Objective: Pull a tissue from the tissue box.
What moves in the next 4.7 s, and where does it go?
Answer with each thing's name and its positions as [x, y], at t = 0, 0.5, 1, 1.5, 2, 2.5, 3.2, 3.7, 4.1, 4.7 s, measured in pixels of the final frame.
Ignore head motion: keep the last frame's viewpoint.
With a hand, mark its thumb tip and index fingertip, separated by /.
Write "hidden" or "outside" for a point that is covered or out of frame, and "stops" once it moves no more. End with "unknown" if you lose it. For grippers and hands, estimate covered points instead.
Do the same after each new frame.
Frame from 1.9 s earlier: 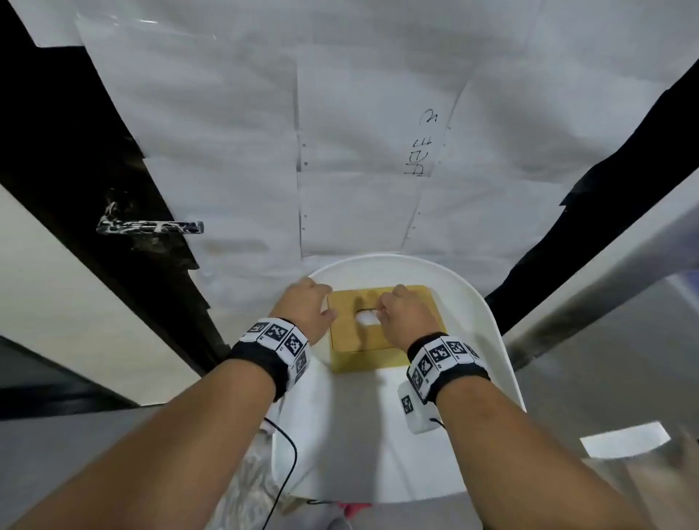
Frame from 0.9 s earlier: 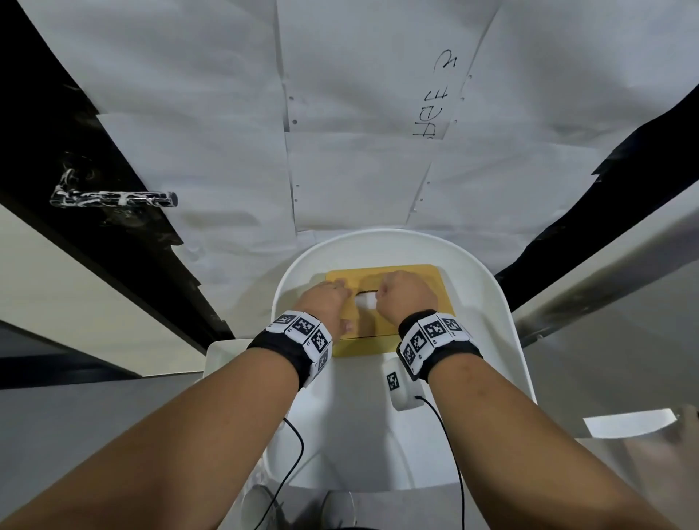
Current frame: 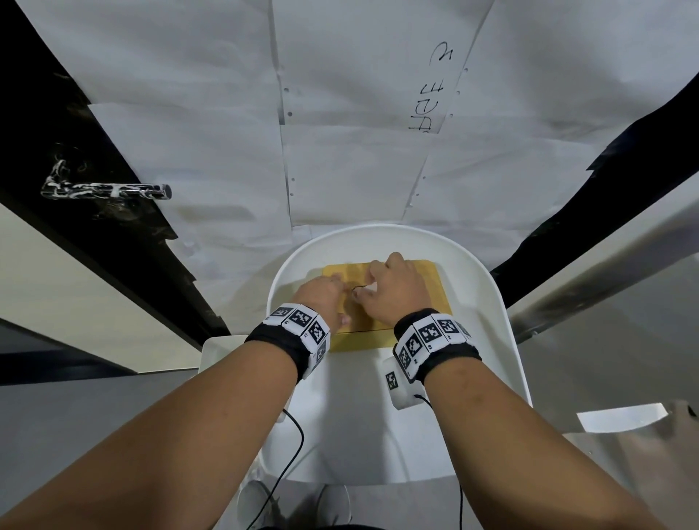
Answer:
white tissue: [369, 288] [370, 290] [372, 287] [381, 282] [376, 287] [380, 269] [362, 291] [358, 294] [343, 291] [276, 289]
left hand: [349, 313]/[352, 276] [350, 316]/[349, 281] [357, 288]/[363, 290] [356, 291]/[368, 287] [352, 301]/[366, 284] [358, 291]/[359, 289] [339, 287]/[342, 273] [342, 280]/[339, 285] [325, 270]/[306, 294] [255, 279]/[256, 290]
right hand: [360, 289]/[372, 282] [386, 277]/[381, 280] [379, 281]/[375, 286] [406, 268]/[395, 265] [397, 266]/[389, 268] [399, 235]/[394, 239] [388, 291]/[378, 292] [381, 284]/[373, 277] [361, 268]/[373, 292] [299, 265]/[314, 289]

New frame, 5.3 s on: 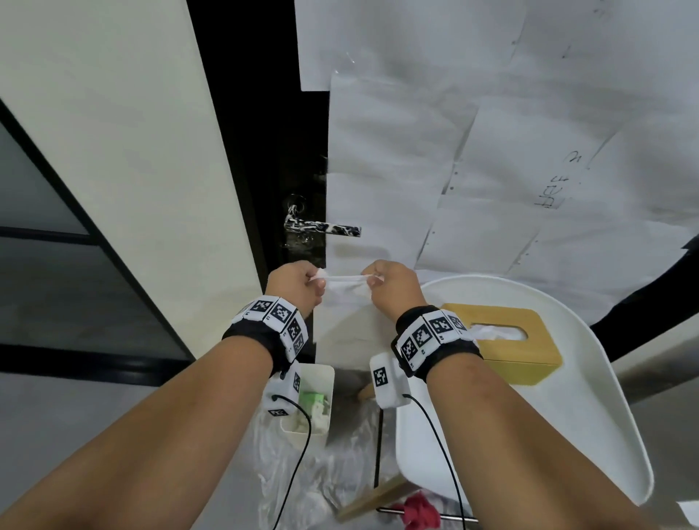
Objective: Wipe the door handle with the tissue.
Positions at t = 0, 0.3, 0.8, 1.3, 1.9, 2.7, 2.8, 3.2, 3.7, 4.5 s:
white tissue: [345, 280] [311, 259] [285, 222] [275, 200] [279, 199] [356, 188] [366, 190] [343, 223] [350, 231] [355, 233]
left hand: [317, 280]/[321, 281] [291, 250]/[280, 262] [266, 208]/[253, 218] [256, 185]/[235, 201] [263, 188]/[233, 200] [258, 192]/[236, 192] stops
right hand: [376, 276]/[364, 279] [333, 246]/[343, 250] [305, 211]/[307, 216] [293, 189]/[297, 195] [308, 186]/[308, 193] [353, 191]/[356, 181] [362, 193]/[361, 181] [348, 210]/[346, 216] [356, 228]/[352, 228] [368, 232]/[361, 228]

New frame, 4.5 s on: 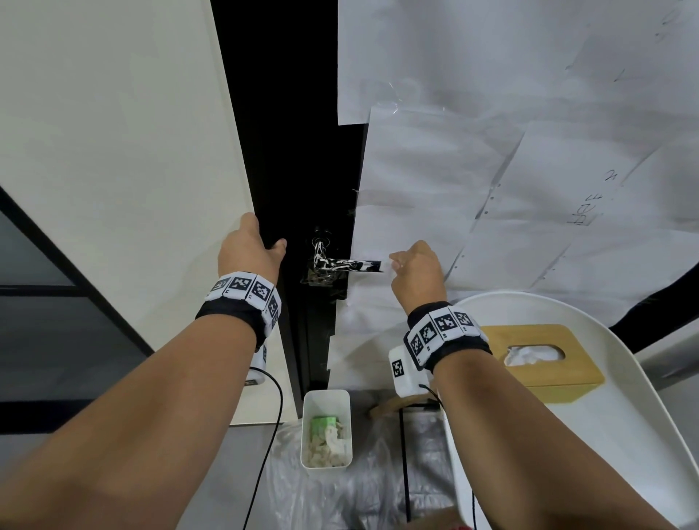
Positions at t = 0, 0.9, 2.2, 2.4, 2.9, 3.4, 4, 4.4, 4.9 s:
white tissue: [388, 267] [386, 276] [379, 265] [374, 267] [368, 267] [364, 267] [357, 268] [367, 268] [363, 265]
right hand: [403, 266]/[393, 260] [394, 271]/[385, 288] [400, 268]/[388, 260] [390, 273]/[382, 270] [386, 270]/[370, 265] [387, 272]/[369, 267] [377, 272]/[360, 269] [383, 273]/[368, 268] [381, 272]/[366, 268]

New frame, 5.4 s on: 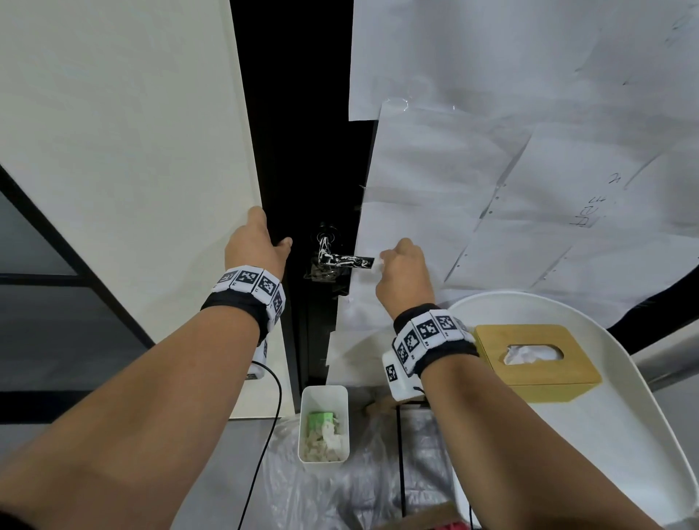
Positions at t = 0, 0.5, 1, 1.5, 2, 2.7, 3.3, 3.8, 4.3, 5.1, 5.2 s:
white tissue: [378, 264] [375, 263] [373, 260] [387, 253] [387, 250] [389, 258] [354, 259] [379, 261] [388, 251] [368, 255] [351, 255]
right hand: [396, 274]/[385, 266] [392, 268]/[376, 259] [397, 269]/[386, 267] [405, 252]/[397, 254] [401, 248]/[393, 247] [402, 271]/[396, 264] [368, 266]/[359, 264] [395, 262]/[384, 258] [398, 248]/[388, 246] [378, 251]/[371, 253] [364, 249]/[357, 253]

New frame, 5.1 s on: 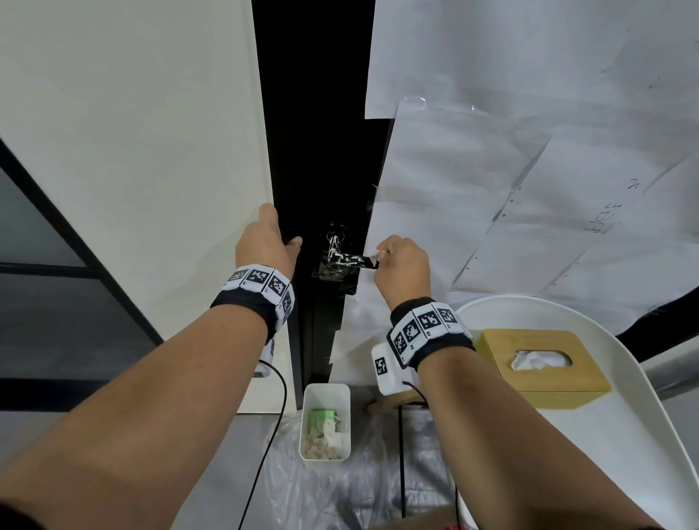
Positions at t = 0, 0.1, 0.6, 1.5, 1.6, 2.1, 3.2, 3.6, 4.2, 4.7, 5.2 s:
white tissue: [378, 256] [361, 255] [365, 249] [335, 257] [333, 254] [334, 252] [340, 252] [374, 245] [362, 256] [365, 257] [358, 258]
left hand: [294, 236]/[272, 228] [294, 236]/[273, 228] [312, 225]/[305, 219] [313, 253]/[305, 258] [307, 252]/[300, 259] [316, 249]/[325, 231] [315, 233]/[316, 237] [311, 226]/[300, 233] [297, 223]/[283, 232] [294, 227]/[279, 233] [293, 229]/[280, 232]
right hand: [388, 251]/[381, 253] [375, 249]/[367, 253] [379, 239]/[374, 241] [362, 240]/[351, 240] [376, 241]/[362, 237] [359, 239]/[352, 236] [368, 236]/[358, 243] [396, 222]/[387, 222] [372, 269]/[364, 262] [379, 263]/[375, 272] [378, 271]/[366, 277]

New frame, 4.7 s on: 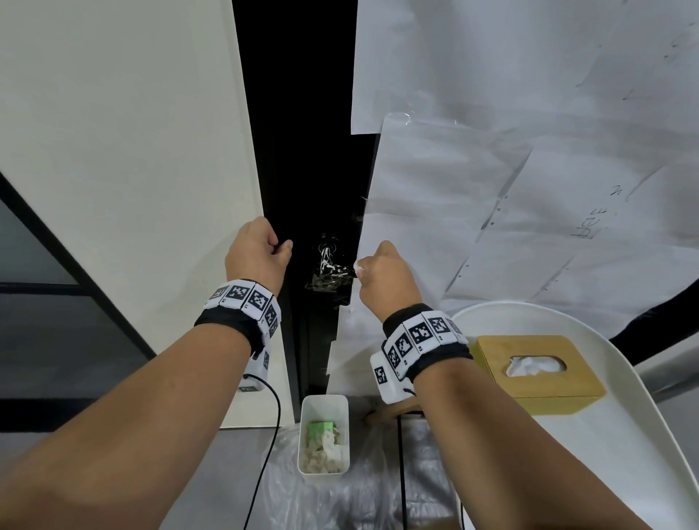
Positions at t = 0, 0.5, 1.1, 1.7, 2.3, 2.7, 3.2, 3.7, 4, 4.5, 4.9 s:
white tissue: [357, 268] [350, 269] [338, 260] [323, 272] [331, 270] [335, 276] [334, 264] [319, 267] [313, 263] [324, 269] [339, 277]
left hand: [285, 240]/[271, 246] [284, 242]/[272, 246] [299, 257]/[295, 248] [315, 263]/[303, 266] [307, 260]/[298, 258] [305, 261]/[313, 257] [291, 265]/[307, 260] [298, 242]/[308, 250] [311, 251]/[308, 241] [313, 251]/[316, 242] [334, 269]/[319, 263]
right hand: [371, 274]/[367, 282] [370, 282]/[359, 288] [348, 250]/[343, 256] [338, 255]/[334, 253] [358, 248]/[350, 249] [371, 269]/[345, 240] [366, 259]/[345, 243] [344, 272]/[325, 259] [344, 279]/[323, 281] [343, 264]/[341, 265] [352, 264]/[351, 260]

